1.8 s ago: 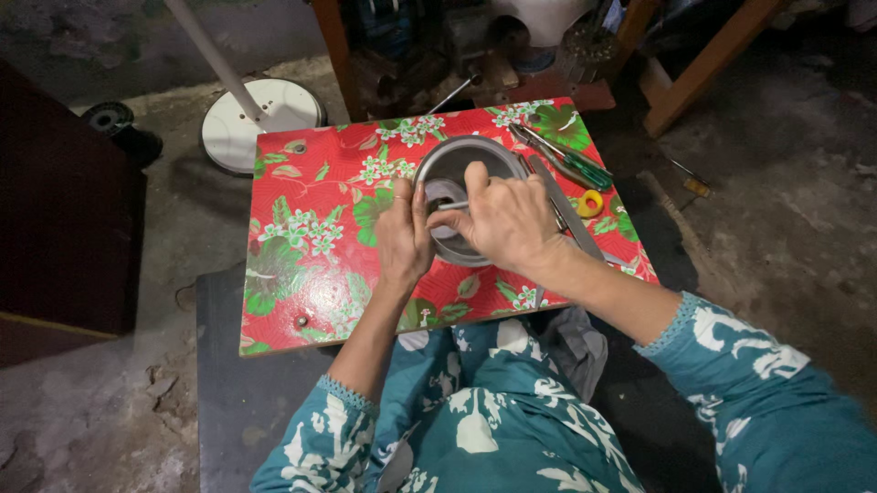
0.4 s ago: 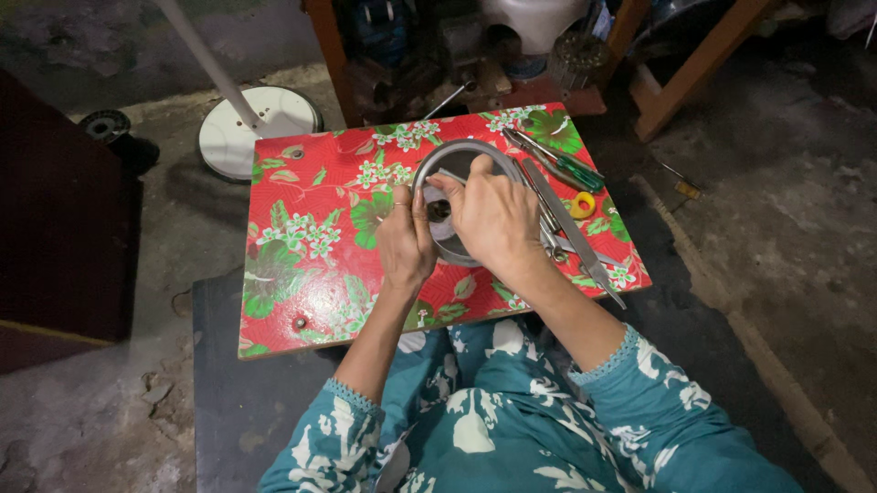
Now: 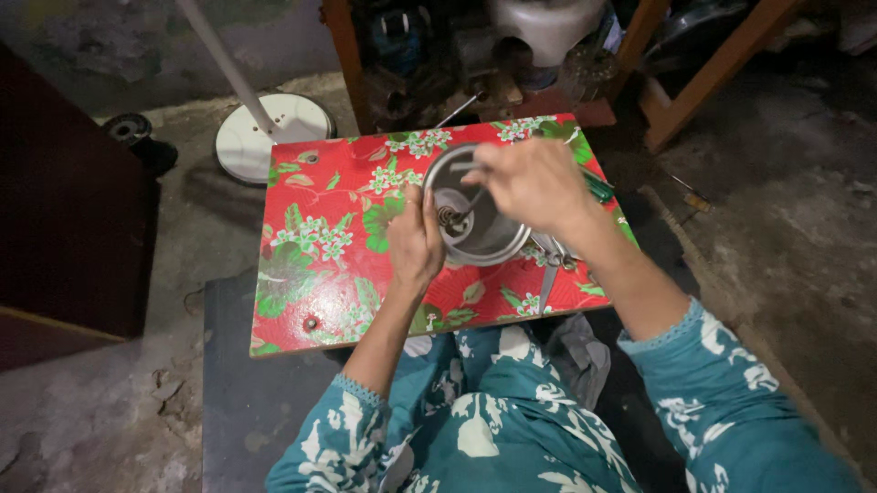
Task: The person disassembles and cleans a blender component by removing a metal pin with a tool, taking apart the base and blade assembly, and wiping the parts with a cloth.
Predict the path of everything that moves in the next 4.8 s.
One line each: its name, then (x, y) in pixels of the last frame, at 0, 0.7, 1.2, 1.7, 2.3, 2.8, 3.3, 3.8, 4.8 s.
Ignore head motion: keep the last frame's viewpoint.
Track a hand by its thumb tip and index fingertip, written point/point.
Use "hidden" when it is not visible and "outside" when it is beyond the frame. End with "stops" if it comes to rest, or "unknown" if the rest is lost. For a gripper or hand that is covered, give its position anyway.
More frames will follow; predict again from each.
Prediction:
T-handle socket wrench: (474, 200) (473, 219) (477, 222) (469, 220) (460, 221) (459, 217) (455, 218) (469, 214) (474, 211)
right hand: (471, 176)/(492, 171) (487, 213)/(493, 209) (497, 208)/(493, 206) (492, 205)/(487, 202) (488, 210)/(481, 204) (478, 213)/(481, 196) (441, 228)/(474, 206) (483, 212)/(493, 197) (501, 204)/(500, 197)

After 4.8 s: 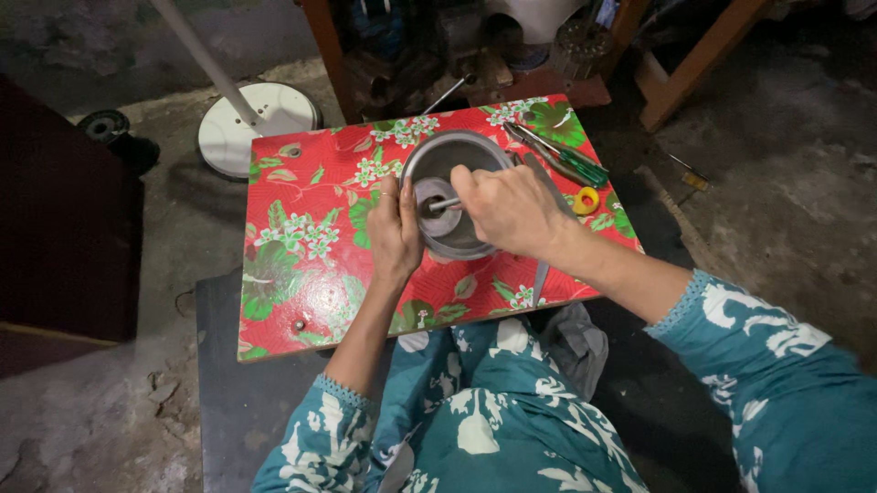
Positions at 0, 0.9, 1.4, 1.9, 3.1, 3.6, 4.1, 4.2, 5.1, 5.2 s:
steel blender jar: (458, 194) (456, 193) (456, 193) (457, 194) (454, 193) (437, 208) (411, 210) (411, 211) (431, 222) (444, 227)
T-handle socket wrench: (447, 204) (445, 202) (444, 200) (444, 201) (445, 201) (461, 196) (535, 138) (512, 154) hidden hidden
left hand: (406, 186)/(407, 189) (404, 187)/(406, 193) (404, 188)/(405, 203) (405, 189)/(405, 198) (405, 192)/(408, 199) (384, 212)/(389, 221) (367, 217)/(366, 210) (368, 216)/(365, 206) (389, 236)/(370, 214) (406, 244)/(393, 228)
right hand: (475, 195)/(472, 188) (450, 202)/(471, 193) (444, 199)/(471, 192) (446, 198)/(471, 190) (449, 199)/(472, 195) (467, 182)/(489, 172) (591, 129)/(602, 146) (556, 148)/(566, 169) (487, 189)/(488, 178) (443, 220)/(447, 209)

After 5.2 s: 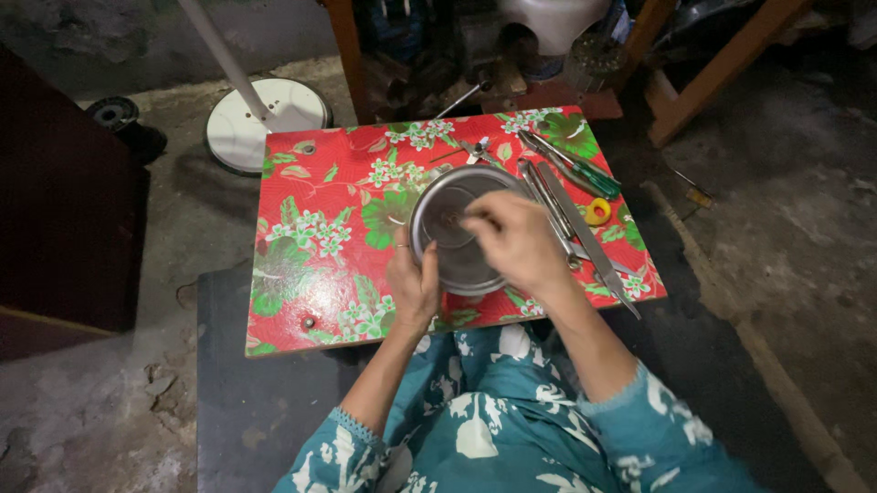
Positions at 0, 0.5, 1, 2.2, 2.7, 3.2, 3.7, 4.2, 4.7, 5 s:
steel blender jar: (469, 230) (480, 229) (449, 210) (448, 192) (444, 202) (457, 194) (452, 197) (439, 168) (433, 176) (439, 184)
T-handle socket wrench: hidden hidden hidden (486, 278) (486, 278) (486, 278) (486, 278) (471, 260) (469, 254) (508, 235)
left hand: (430, 245)/(417, 228) (446, 244)/(428, 225) (412, 238)/(409, 223) (388, 187)/(396, 220) (382, 194)/(384, 191) (407, 191)/(416, 223) (402, 196)/(413, 229) (457, 217)/(447, 212) (404, 201)/(380, 193) (395, 209)/(390, 197)
right hand: (473, 224)/(477, 213) (451, 232)/(447, 226) (494, 225)/(493, 211) (486, 229)/(507, 180) (489, 211)/(509, 169) (524, 191)/(516, 180) (521, 190)/(514, 181) (470, 279)/(482, 267) (479, 266)/(484, 259) (512, 238)/(513, 240)

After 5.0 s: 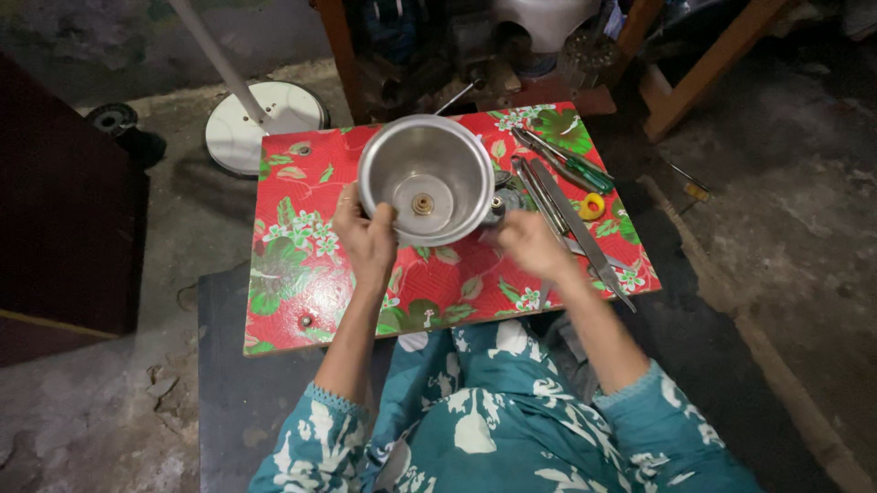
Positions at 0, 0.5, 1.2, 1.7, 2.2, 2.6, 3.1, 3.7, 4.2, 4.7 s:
steel blender jar: (426, 182) (449, 203) (454, 206) (458, 208) (453, 204) (454, 209) (442, 200) (458, 205) (458, 206) (434, 197)
T-handle socket wrench: (496, 230) (580, 216) (454, 197) (440, 228) (452, 224) (454, 221) (444, 212) (435, 232) (431, 225) (437, 208)
left hand: (383, 207)/(378, 196) (407, 218)/(398, 193) (417, 219)/(407, 200) (418, 219)/(409, 202) (412, 213)/(404, 180) (413, 212)/(407, 180) (402, 217)/(392, 184) (415, 214)/(416, 190) (417, 212)/(417, 191) (396, 215)/(396, 198)
right hand: (502, 234)/(503, 237) (628, 207)/(638, 203) (473, 193)/(476, 188) (462, 221)/(463, 220) (469, 211)/(466, 211) (447, 243)/(466, 200) (431, 222)/(472, 200) (432, 231)/(454, 212) (422, 228)/(456, 208) (424, 203)/(459, 188)

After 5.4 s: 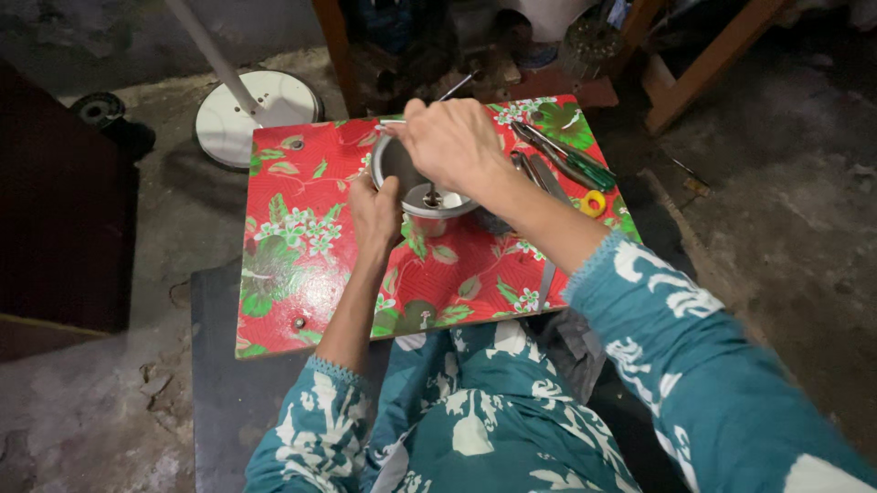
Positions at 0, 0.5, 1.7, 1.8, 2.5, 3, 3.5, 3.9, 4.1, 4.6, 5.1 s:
steel blender jar: (426, 181) (429, 182) (406, 159) (405, 156) (402, 148) stops
T-handle socket wrench: (432, 181) (386, 136) (517, 122) (519, 134) (456, 229) (474, 255) stops
round black blender base with shaft: (496, 222) (496, 222) (496, 222) (496, 222) (496, 222) (489, 201) (474, 213) (446, 220) stops
left hand: (392, 181)/(398, 180) (390, 178)/(390, 181) (367, 166)/(368, 163) (361, 159)/(363, 150) (398, 201)/(370, 182) (457, 261)/(449, 243) (458, 228)/(452, 193) (453, 242)/(436, 205) (460, 247)/(437, 205) stops
right hand: (384, 129)/(421, 126) (369, 137)/(408, 138) (583, 36)/(579, 79) (607, 57)/(587, 110) (498, 206)/(518, 204) (492, 207)/(502, 195) (484, 225)/(488, 206) (464, 228)/(469, 217) (465, 228)/(471, 223) (467, 224)/(475, 226) (458, 234)/(468, 223)

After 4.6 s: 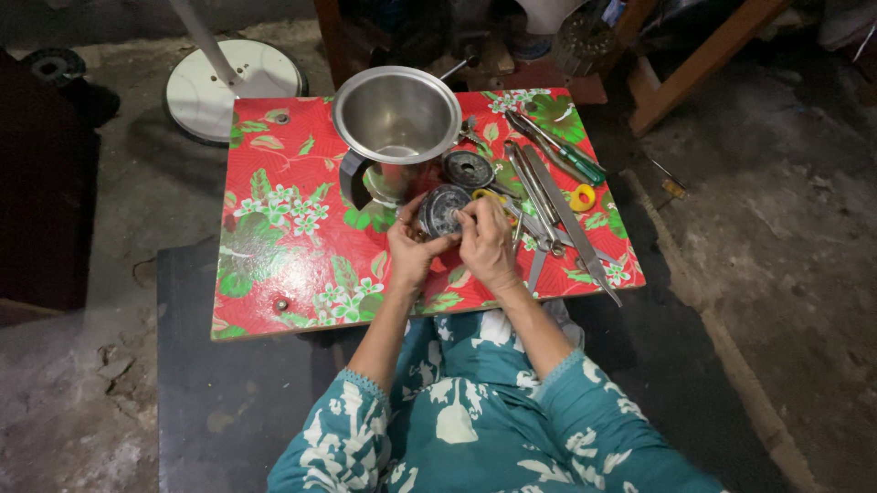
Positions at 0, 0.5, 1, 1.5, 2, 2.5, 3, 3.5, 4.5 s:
left hand: (458, 238)/(430, 194) (455, 236)/(428, 195) (458, 224)/(428, 187) (460, 227)/(444, 209) (462, 224)/(446, 204) (458, 225)/(444, 206) (451, 226)/(431, 190) (450, 225)/(435, 194) (458, 224)/(442, 202)
right hand: (462, 213)/(470, 215) (451, 222)/(463, 211) (454, 211)/(463, 196) (467, 213)/(469, 200) (466, 214)/(471, 200) (463, 213)/(472, 200) (456, 215)/(463, 201) (458, 214)/(463, 204) (461, 215)/(472, 197)

